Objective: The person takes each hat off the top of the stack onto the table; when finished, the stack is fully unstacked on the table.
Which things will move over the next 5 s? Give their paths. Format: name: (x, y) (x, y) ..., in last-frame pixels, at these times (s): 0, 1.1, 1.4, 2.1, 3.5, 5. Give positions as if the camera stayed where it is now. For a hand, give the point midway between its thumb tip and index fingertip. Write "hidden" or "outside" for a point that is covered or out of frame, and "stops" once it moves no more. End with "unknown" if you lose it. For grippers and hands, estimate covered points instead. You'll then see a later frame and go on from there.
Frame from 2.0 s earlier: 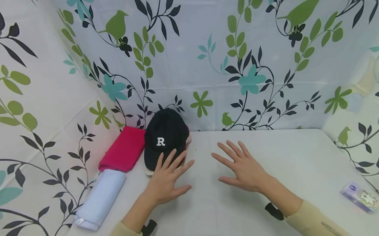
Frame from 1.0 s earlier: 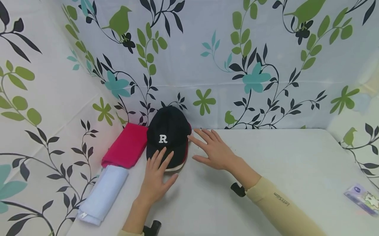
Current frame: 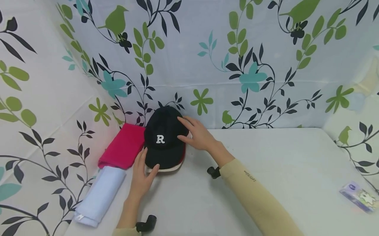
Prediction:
black cap with white R: (165, 136) (165, 136) (164, 137) (164, 137) (162, 133) (170, 127)
left hand: (151, 157) (144, 158) (145, 160) (144, 159) (141, 154) (148, 148)
right hand: (176, 128) (170, 118) (169, 117) (169, 118) (167, 113) (177, 104)

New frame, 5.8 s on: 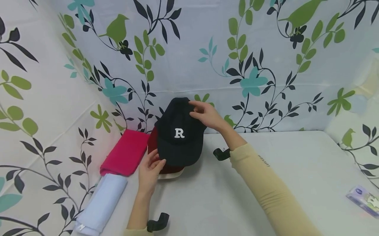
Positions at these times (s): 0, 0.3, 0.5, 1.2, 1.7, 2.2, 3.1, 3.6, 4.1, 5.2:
black cap with white R: (180, 132) (184, 132) (186, 132) (196, 132) (203, 134) (208, 137) (214, 141) (216, 144) (215, 146) (215, 149)
left hand: (158, 154) (162, 153) (165, 153) (175, 154) (182, 155) (188, 157) (194, 162) (196, 165) (196, 167) (197, 170)
right hand: (187, 108) (192, 108) (195, 108) (204, 108) (210, 111) (215, 115) (220, 120) (222, 124) (221, 127) (220, 128)

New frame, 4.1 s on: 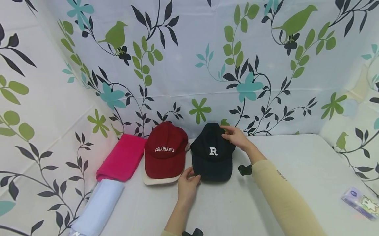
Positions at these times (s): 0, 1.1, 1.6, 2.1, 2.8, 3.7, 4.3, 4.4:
left hand: (194, 171) (194, 173) (194, 172) (193, 168) (185, 168) (176, 167) (172, 168) (172, 168)
right hand: (219, 131) (217, 132) (217, 128) (214, 131) (209, 148) (206, 172) stops

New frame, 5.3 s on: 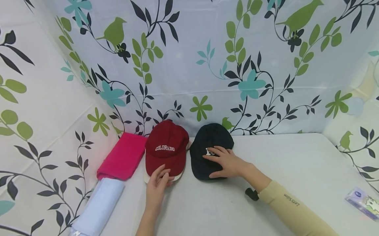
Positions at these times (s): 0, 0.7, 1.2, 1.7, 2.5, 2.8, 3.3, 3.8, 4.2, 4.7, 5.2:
red Colorado cap: (166, 147) (166, 147) (166, 147) (166, 147) (166, 147) (166, 147) (166, 148) (165, 147) (165, 145) (163, 142) (163, 137)
left hand: (164, 169) (154, 169) (148, 169) (146, 170) (145, 171) (145, 170) (146, 170) (146, 169) (145, 168) (145, 164) (144, 160)
right hand: (203, 166) (192, 153) (185, 146) (181, 139) (176, 133) (174, 132) (176, 133) (176, 132) (175, 130) (173, 126) (172, 122)

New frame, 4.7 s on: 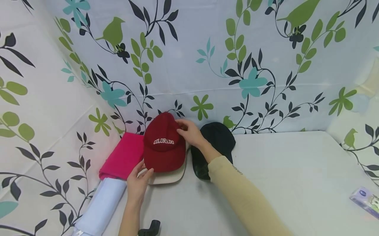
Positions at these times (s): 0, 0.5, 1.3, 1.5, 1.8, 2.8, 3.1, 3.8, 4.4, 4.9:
red Colorado cap: (164, 142) (163, 137) (160, 130) (162, 129) (165, 129) (183, 128) (190, 128) (203, 129) (213, 128) (219, 129)
left hand: (146, 164) (145, 160) (142, 153) (144, 152) (146, 152) (165, 151) (171, 152) (186, 153) (194, 152) (201, 152)
right hand: (174, 125) (173, 121) (169, 112) (171, 110) (175, 110) (193, 109) (200, 109) (214, 109) (223, 109) (230, 109)

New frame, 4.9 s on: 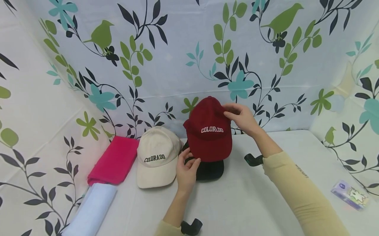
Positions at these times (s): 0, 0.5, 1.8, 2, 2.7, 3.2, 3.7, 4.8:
red Colorado cap: (210, 130) (217, 130) (236, 134) (238, 136) (244, 137) (246, 141) (246, 145) (245, 147)
left hand: (192, 153) (200, 153) (221, 158) (224, 160) (231, 160) (231, 162) (233, 165) (225, 162)
right hand: (219, 110) (228, 110) (246, 115) (248, 117) (253, 119) (254, 124) (253, 129) (250, 126)

